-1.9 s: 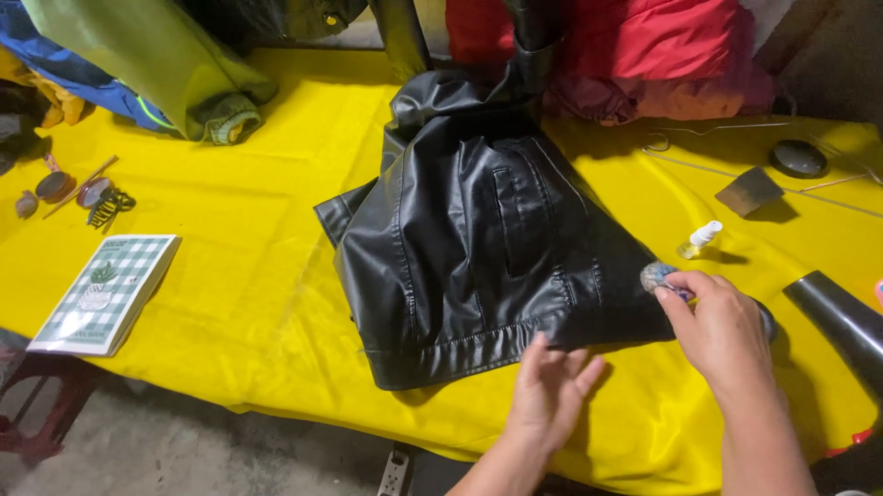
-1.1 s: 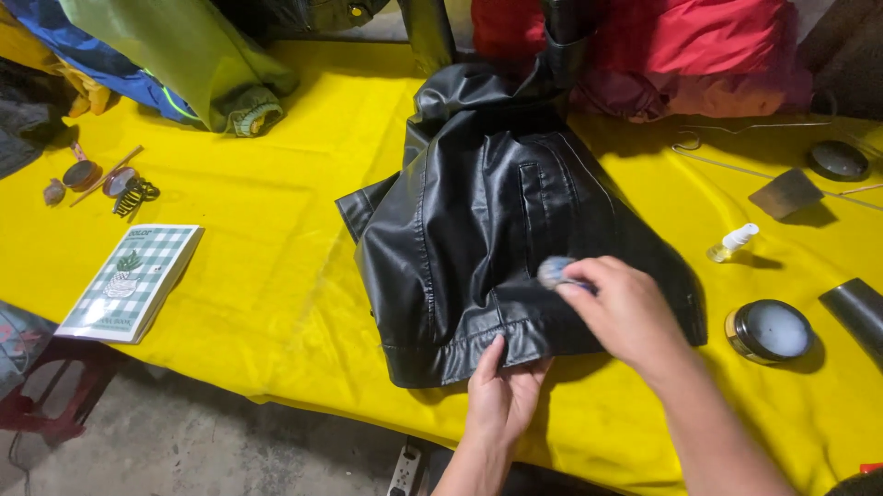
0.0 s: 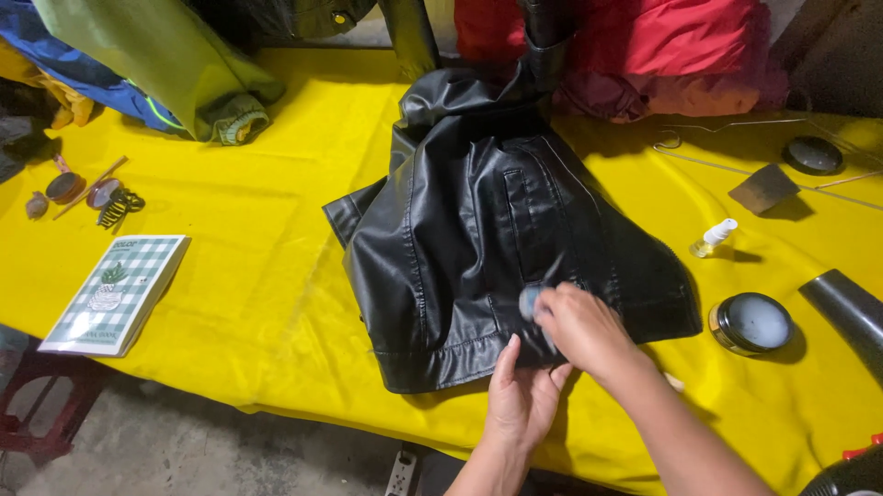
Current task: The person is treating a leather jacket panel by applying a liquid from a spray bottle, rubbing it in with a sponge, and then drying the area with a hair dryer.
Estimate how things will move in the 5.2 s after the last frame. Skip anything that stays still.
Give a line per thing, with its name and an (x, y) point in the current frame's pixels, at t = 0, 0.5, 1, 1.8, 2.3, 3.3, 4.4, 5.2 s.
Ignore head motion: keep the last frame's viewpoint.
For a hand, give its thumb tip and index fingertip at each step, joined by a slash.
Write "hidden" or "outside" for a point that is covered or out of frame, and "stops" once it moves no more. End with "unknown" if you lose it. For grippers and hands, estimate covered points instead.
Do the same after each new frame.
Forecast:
grey-blue sponge dauber with wooden stick: (533, 302) (559, 306) (603, 282) (613, 305) (587, 313) (586, 304) (608, 323) (607, 336)
left hand: (519, 333)/(539, 314) (534, 334)/(555, 315) (538, 336)/(552, 318) (594, 364)/(627, 380) (583, 319)/(573, 287) (576, 310)/(572, 279) (595, 329)/(608, 310) (597, 337)/(611, 326)
right hand: (541, 312)/(539, 309) (568, 315)/(565, 317) (610, 297)/(611, 290) (630, 308)/(629, 310) (680, 328)/(691, 290) (615, 367)/(612, 319) (608, 360)/(595, 323) (608, 356)/(601, 332)

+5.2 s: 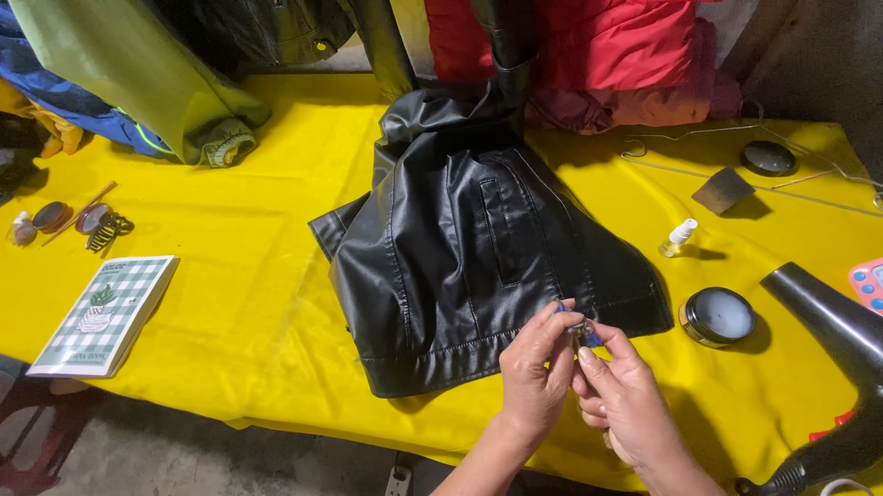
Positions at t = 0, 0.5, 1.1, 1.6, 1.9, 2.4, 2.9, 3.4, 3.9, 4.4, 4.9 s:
grey-blue sponge dauber with wooden stick: (579, 331) (610, 272) (530, 298) (519, 312) (498, 288) (516, 276) (566, 257) (546, 312) (571, 303) (563, 260) (532, 277)
left hand: (568, 331)/(579, 319) (572, 397)/(559, 357) (515, 374)/(509, 362) (508, 361)/(502, 370) (488, 331)/(511, 323) (499, 343)/(506, 335) (498, 342)/(504, 335) (498, 343)/(509, 335) (499, 343)/(507, 334) (501, 343)/(503, 333) (506, 346)/(513, 333)
right hand: (582, 351)/(576, 329) (620, 300)/(620, 277) (556, 312)/(536, 295) (547, 321)/(525, 307) (525, 299)/(506, 280) (550, 301)/(521, 274) (596, 292)/(576, 255) (577, 329)/(551, 305) (603, 321)/(578, 293) (587, 288)/(574, 256) (555, 301)/(543, 273)

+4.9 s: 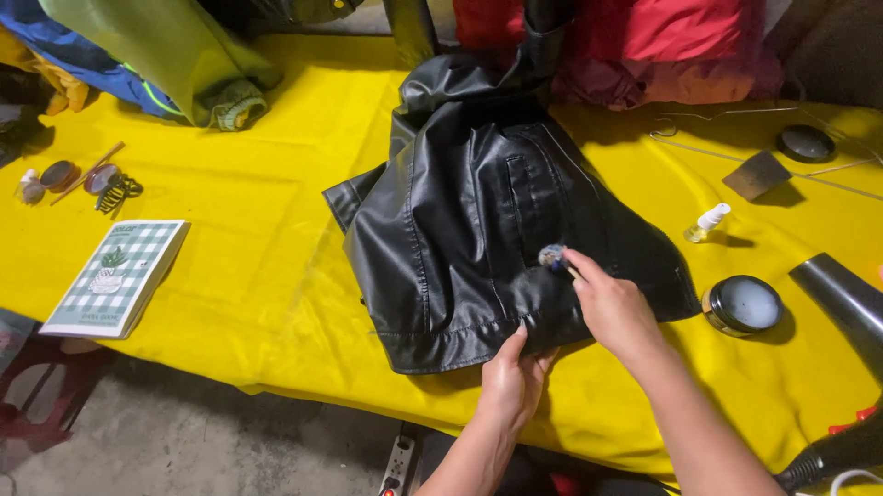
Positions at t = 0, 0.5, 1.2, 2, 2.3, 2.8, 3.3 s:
grey-blue sponge dauber with wooden stick: (555, 258) (556, 290) (500, 296) (564, 303) (604, 240) (619, 280) (555, 285)
right hand: (578, 284)/(566, 254) (582, 308)/(561, 284) (529, 309)/(507, 292) (603, 321)/(578, 301) (632, 268)/(617, 240) (655, 302)/(630, 279) (581, 308)/(561, 289)

